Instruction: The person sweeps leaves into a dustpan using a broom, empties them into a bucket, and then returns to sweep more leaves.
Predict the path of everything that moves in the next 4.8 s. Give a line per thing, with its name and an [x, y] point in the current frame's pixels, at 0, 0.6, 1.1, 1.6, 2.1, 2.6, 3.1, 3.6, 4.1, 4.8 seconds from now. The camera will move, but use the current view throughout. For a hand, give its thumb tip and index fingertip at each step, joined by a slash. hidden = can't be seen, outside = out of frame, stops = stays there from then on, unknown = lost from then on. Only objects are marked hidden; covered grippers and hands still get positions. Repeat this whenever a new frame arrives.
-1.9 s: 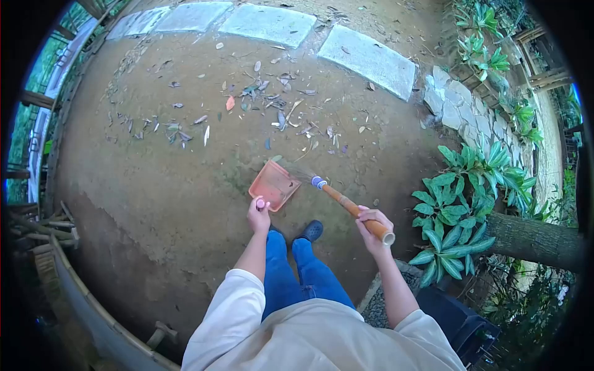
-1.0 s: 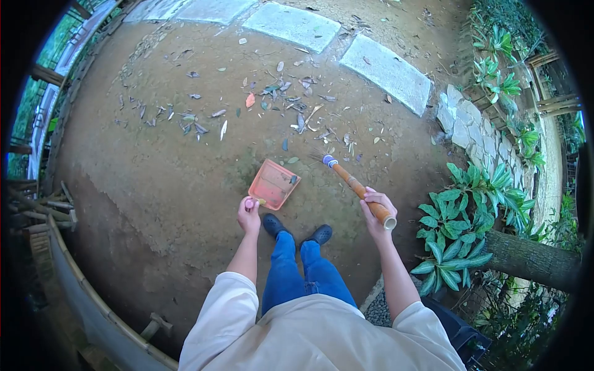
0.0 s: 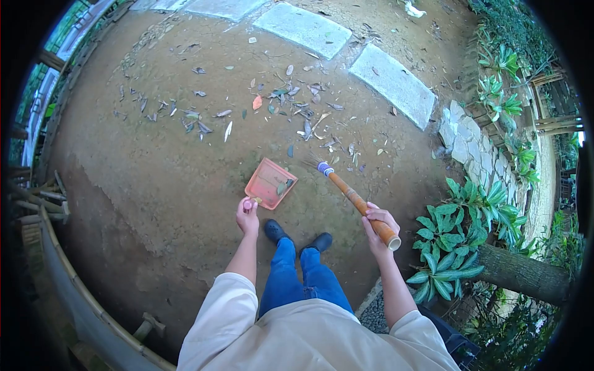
bamboo-handled broom: [349, 192] [320, 178] [342, 182] [326, 164] [322, 192] [363, 183] [401, 140] [395, 112] [382, 126] [404, 129]
orange long-handled dustpan: [270, 185] [266, 174] [267, 177] [256, 184] [252, 188] [266, 181] [299, 152] [308, 131] [305, 129] [316, 125]
left hand: [256, 203]/[248, 197] [257, 198]/[248, 194] [247, 198]/[241, 197] [240, 206]/[235, 205] [240, 215]/[232, 211] [248, 202]/[242, 198] [277, 169]/[270, 167] [292, 149]/[285, 148] [289, 145]/[282, 141] [295, 141]/[292, 135]
right hand: [365, 218]/[369, 218] [332, 197]/[335, 192] [367, 208]/[371, 205] [336, 187]/[340, 184] [347, 211]/[351, 208] [385, 201]/[390, 199] [410, 154]/[414, 153] [400, 129]/[404, 126] [401, 145]/[405, 143] [412, 146]/[416, 145]

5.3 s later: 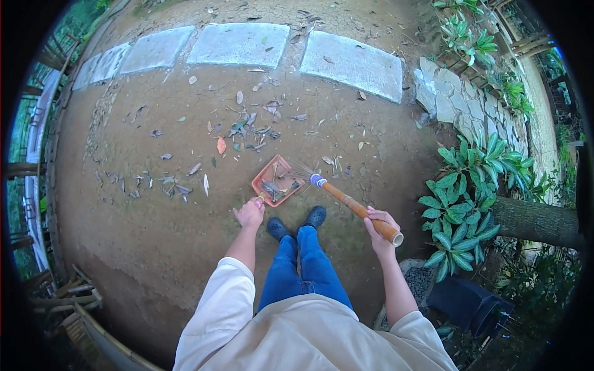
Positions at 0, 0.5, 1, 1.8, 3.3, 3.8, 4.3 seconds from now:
bamboo-handled broom: [344, 199] [368, 196] [359, 208] [354, 201] [346, 204] [363, 212] [352, 222]
orange long-handled dustpan: [277, 182] [277, 187] [275, 185] [266, 192] [279, 188] [282, 187] [284, 186]
left hand: [261, 207]/[257, 202] [255, 210]/[254, 206] [259, 211]/[254, 205] [243, 217]/[240, 212] [265, 213]/[261, 205] stops
right hand: [365, 219]/[370, 218] [388, 217]/[393, 216] [364, 229]/[369, 228] [369, 220]/[375, 219] [360, 225]/[365, 223] [372, 235]/[377, 235] [373, 244]/[378, 245]

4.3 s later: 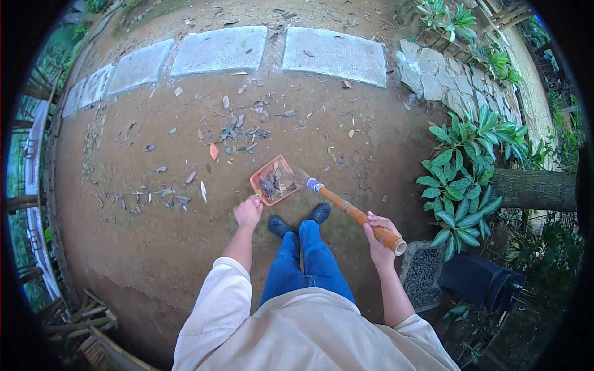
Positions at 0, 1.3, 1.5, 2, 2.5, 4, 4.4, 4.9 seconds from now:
bamboo-handled broom: [342, 205] [396, 184] [394, 196] [405, 207] [417, 181] [428, 141] [423, 151] [398, 175]
orange long-handled dustpan: [276, 181] [320, 160] [319, 163] [310, 178] [316, 171] [333, 145] [323, 151] [322, 156]
left hand: [260, 205]/[256, 201] [304, 177]/[298, 175] [302, 180]/[297, 177] [289, 194]/[284, 191] [297, 187]/[293, 183] [315, 165]/[310, 162] [310, 172]/[305, 168] [309, 178]/[304, 174]
right hand: [366, 225]/[371, 225] [405, 202]/[409, 201] [412, 215]/[417, 214] [418, 227]/[422, 227] [427, 197]/[431, 197] [442, 158]/[445, 156] [427, 167]/[432, 167] [416, 193]/[421, 192]

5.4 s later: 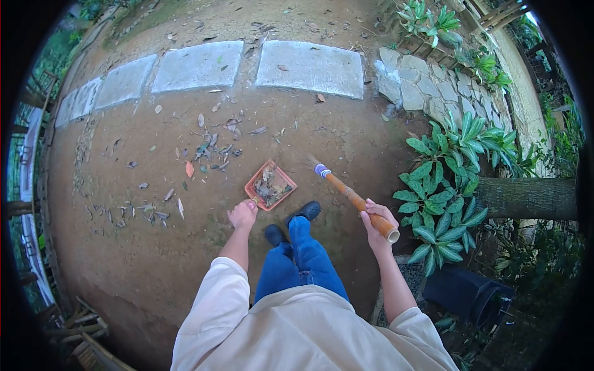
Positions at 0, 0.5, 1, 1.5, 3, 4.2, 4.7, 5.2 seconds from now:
bamboo-handled broom: [348, 193] [331, 206] [345, 176] [344, 104] [336, 131] [363, 128] [386, 97] [386, 97]
orange long-handled dustpan: [270, 185] [269, 190] [265, 188] [269, 157] [268, 165] [271, 160] [304, 125] [313, 117]
left hand: [254, 208]/[251, 204] [254, 212]/[251, 208] [251, 209]/[246, 206] [260, 186]/[256, 185] [259, 190]/[256, 188] [259, 183]/[256, 181] [290, 146]/[285, 143] [300, 138]/[295, 134]
right hand: [363, 213]/[368, 212] [347, 224]/[351, 223] [364, 195]/[369, 194] [355, 118]/[359, 116] [346, 145]/[349, 141] [384, 139]/[387, 136] [394, 109]/[398, 108] [405, 110]/[409, 108]

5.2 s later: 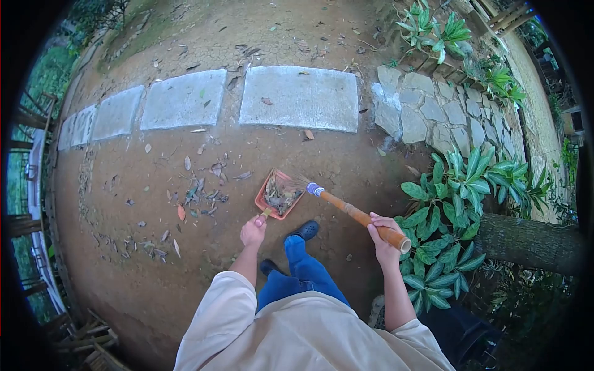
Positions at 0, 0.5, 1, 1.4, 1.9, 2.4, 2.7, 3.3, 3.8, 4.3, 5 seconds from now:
bamboo-handled broom: [346, 208] [384, 184] [370, 149] [336, 155] [344, 142] [313, 131] [310, 142] [288, 117] [281, 132] [257, 123] [223, 113]
orange long-handled dustpan: [279, 195] [290, 185] [292, 162] [284, 154] [278, 151] [268, 149] [263, 149] [250, 149] [245, 151] [232, 158] [217, 165]
left hand: [264, 223]/[260, 216] [269, 209]/[263, 202] [274, 186]/[269, 180] [270, 176]/[267, 173] [264, 178]/[260, 173] [253, 178]/[251, 175] [249, 177]/[245, 174] [242, 178]/[236, 176] [235, 181]/[229, 177] [228, 188]/[222, 186] [219, 196]/[214, 194]
right hand: [369, 225]/[375, 225] [394, 203]/[399, 202] [374, 165]/[379, 164] [351, 174]/[355, 171] [368, 164]/[374, 161] [319, 154]/[322, 151] [334, 166]/[337, 163] [295, 143]/[297, 139] [305, 152]/[307, 147] [267, 144]/[267, 140] [250, 110]/[249, 103]

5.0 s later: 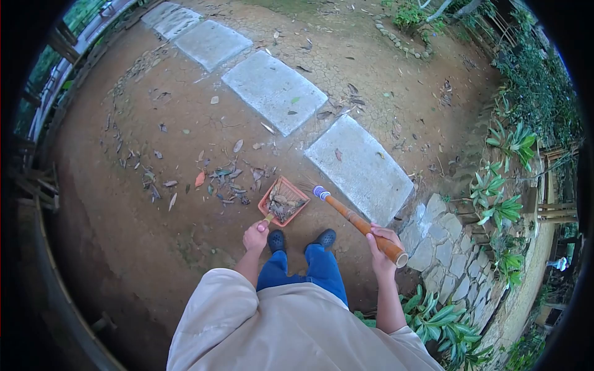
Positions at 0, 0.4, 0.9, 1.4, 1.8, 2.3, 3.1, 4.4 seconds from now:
bamboo-handled broom: [349, 216] [394, 174] [399, 174] [411, 180] [381, 225] [382, 235] [370, 248] [320, 295]
orange long-handled dustpan: [282, 202] [293, 198] [326, 188] [326, 198] [314, 225] [297, 255] [294, 258] [284, 296]
left hand: [266, 229]/[262, 222] [282, 228]/[277, 222] [313, 214]/[307, 209] [319, 228]/[312, 223] [310, 255]/[303, 251] [300, 279]/[291, 275] [299, 284]/[289, 282] [297, 317]/[290, 314]
right hand: [369, 235]/[374, 233] [404, 187]/[408, 186] [402, 190]/[406, 187] [423, 194]/[426, 193] [387, 237]/[389, 236] [393, 243]/[397, 242] [391, 252]/[395, 251] [336, 297]/[338, 296]

